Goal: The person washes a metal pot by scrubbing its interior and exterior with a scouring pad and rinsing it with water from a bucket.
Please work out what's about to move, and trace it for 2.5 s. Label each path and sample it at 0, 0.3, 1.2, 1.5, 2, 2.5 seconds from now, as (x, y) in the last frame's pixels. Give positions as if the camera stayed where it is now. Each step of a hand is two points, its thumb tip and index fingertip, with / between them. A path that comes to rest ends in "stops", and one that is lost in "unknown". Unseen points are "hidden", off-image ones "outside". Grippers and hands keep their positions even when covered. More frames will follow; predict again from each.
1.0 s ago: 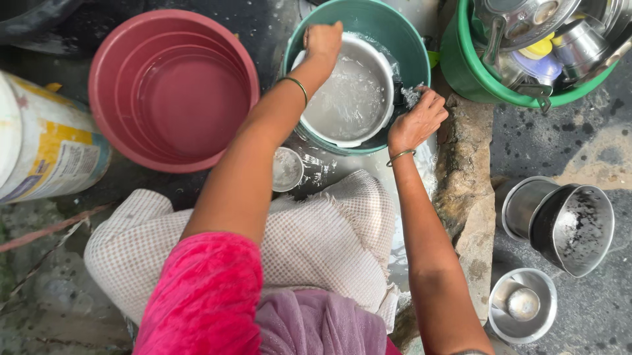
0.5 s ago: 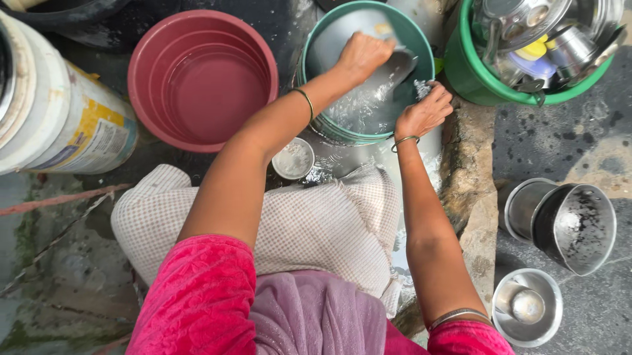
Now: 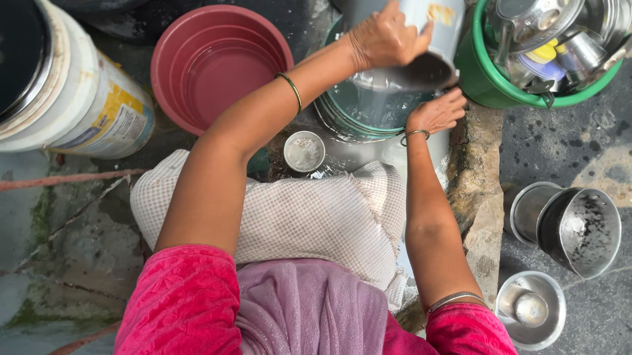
aluminium pot: (405, 41) (393, 59) (228, 62) (242, 77) (255, 76) (255, 78)
teal plastic bucket: (380, 79) (379, 74) (384, 61) (386, 61) (387, 57) (394, 59)
left hand: (412, 38)/(428, 23) (399, 96)/(418, 81) (225, 43)/(227, 21) (225, 76)/(227, 56) (244, 107)/(229, 114) (290, 121)/(289, 99)
right hand: (440, 101)/(453, 89) (435, 87)/(457, 92) (408, 98)/(415, 79) (407, 99)/(414, 78) (411, 100)/(414, 79) (413, 101)/(417, 82)

